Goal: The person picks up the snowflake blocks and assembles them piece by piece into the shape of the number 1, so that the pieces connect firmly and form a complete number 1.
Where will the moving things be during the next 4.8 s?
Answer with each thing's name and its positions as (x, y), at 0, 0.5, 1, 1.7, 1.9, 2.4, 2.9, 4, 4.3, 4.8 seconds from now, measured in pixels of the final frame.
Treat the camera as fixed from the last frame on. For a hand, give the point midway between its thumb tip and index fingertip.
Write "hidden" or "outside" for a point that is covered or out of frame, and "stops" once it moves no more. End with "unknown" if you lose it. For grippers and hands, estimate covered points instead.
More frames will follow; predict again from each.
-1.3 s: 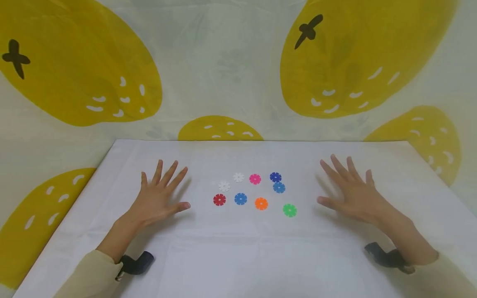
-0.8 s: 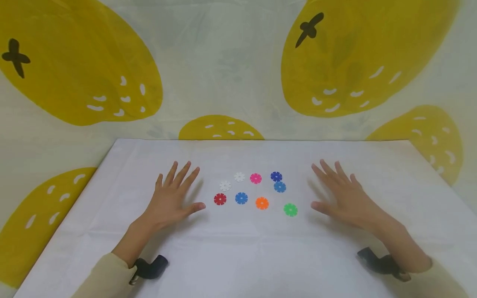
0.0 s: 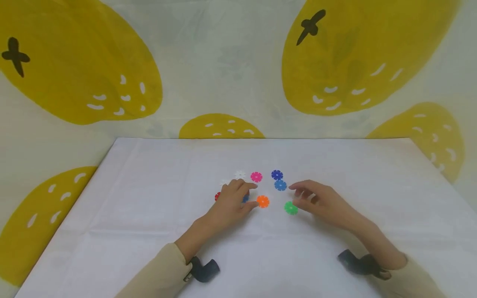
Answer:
orange snowflake block: (263, 201) (263, 202) (265, 204) (264, 204) (264, 203) (268, 200) (269, 203) (269, 207) (269, 208) (270, 212)
green snowflake block: (291, 208) (292, 206) (291, 207) (293, 206) (293, 204) (286, 202) (281, 203) (280, 207) (279, 208) (277, 211)
left hand: (262, 197) (270, 203) (271, 206) (272, 206) (272, 205) (271, 198) (272, 200) (274, 205) stops
right hand: (296, 198) (296, 207) (295, 207) (298, 205) (298, 203) (293, 203) (288, 205) (286, 210) (285, 210) (285, 214)

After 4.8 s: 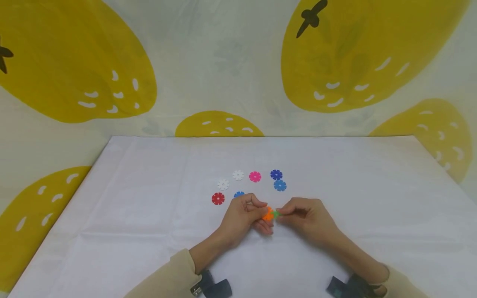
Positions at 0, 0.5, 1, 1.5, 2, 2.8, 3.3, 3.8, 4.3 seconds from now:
orange snowflake block: (268, 214) (268, 210) (263, 212) (253, 215) (244, 212) (240, 214) (242, 215) (240, 214) (237, 211)
green snowflake block: (276, 214) (276, 209) (274, 208) (265, 213) (259, 212) (254, 215) (256, 216) (254, 215) (251, 211)
left hand: (273, 210) (272, 206) (267, 207) (264, 213) (260, 213) (257, 217) (258, 217) (256, 216) (253, 212)
right hand: (284, 216) (284, 211) (281, 210) (272, 215) (271, 211) (288, 186) (285, 187) (285, 187) (278, 192)

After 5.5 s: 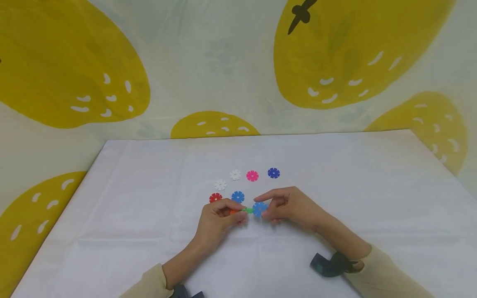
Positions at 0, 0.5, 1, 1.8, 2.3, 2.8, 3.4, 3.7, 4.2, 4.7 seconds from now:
green snowflake block: (248, 210) (249, 214) (249, 217) (249, 220) (251, 222) (250, 220) (246, 215) (244, 217) stops
light blue snowflake block: (260, 209) (261, 214) (260, 216) (260, 218) (260, 221) (260, 219) (257, 216) (255, 217) stops
left hand: (250, 213) (251, 218) (252, 222) (252, 224) (254, 226) (254, 224) (251, 217) (254, 219) stops
right hand: (265, 209) (265, 213) (264, 215) (266, 219) (265, 222) (264, 221) (262, 213) (260, 210) (258, 210) (273, 190)

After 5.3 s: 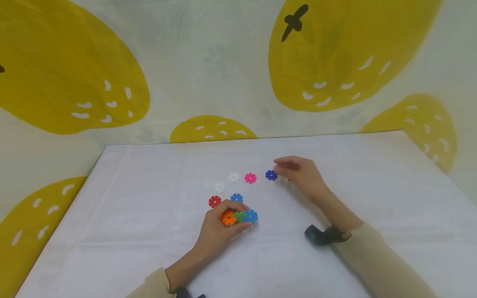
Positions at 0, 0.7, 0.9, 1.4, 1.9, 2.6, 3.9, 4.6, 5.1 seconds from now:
dark blue snowflake block: (271, 175) (271, 175) (271, 174) (271, 174) (272, 174) (269, 192) (259, 214) stops
right hand: (280, 166) (277, 169) (277, 171) (275, 173) (277, 174) (275, 192) (267, 218) stops

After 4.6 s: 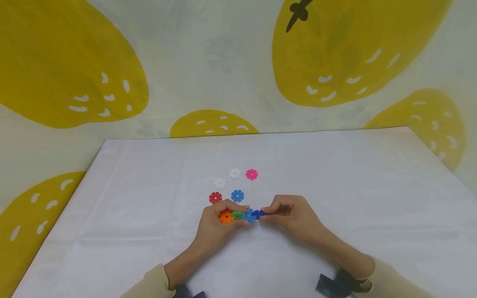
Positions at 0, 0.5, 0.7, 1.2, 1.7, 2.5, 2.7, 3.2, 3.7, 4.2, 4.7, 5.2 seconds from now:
orange snowflake block: (227, 217) (227, 215) (227, 215) (226, 217) (224, 219) (213, 217) stops
green snowflake block: (238, 214) (238, 213) (238, 212) (237, 214) (232, 218) (221, 217) stops
light blue snowflake block: (250, 215) (250, 214) (250, 213) (249, 214) (242, 216) (235, 220) (235, 221) (236, 222) stops
dark blue snowflake block: (259, 214) (259, 212) (259, 211) (258, 212) (253, 216) (244, 214) (244, 215) (244, 217) stops
left hand: (254, 217) (253, 215) (253, 214) (253, 214) (255, 217) (245, 214) (245, 214) (244, 218) stops
right hand: (267, 218) (269, 217) (269, 215) (268, 215) (263, 219) (267, 201) (268, 186) (258, 172) (257, 174) stops

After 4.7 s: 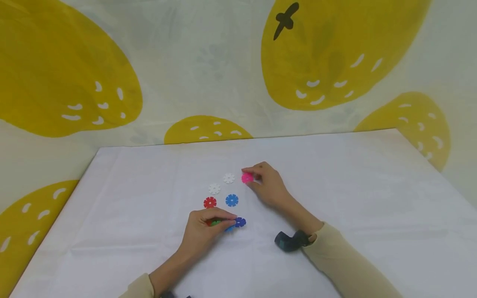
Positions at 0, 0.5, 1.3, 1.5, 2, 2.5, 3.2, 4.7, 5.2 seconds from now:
light blue snowflake block: (230, 228) (231, 228) (229, 227) (229, 227) (229, 226) (229, 225) (229, 228) (224, 223) (222, 222)
pink snowflake block: (247, 177) (248, 178) (253, 188) (253, 194) (251, 213) (251, 215) (249, 219) (246, 223) (246, 222)
right hand: (250, 178) (249, 178) (257, 186) (257, 192) (255, 212) (255, 216) (254, 222) (250, 229) (250, 227)

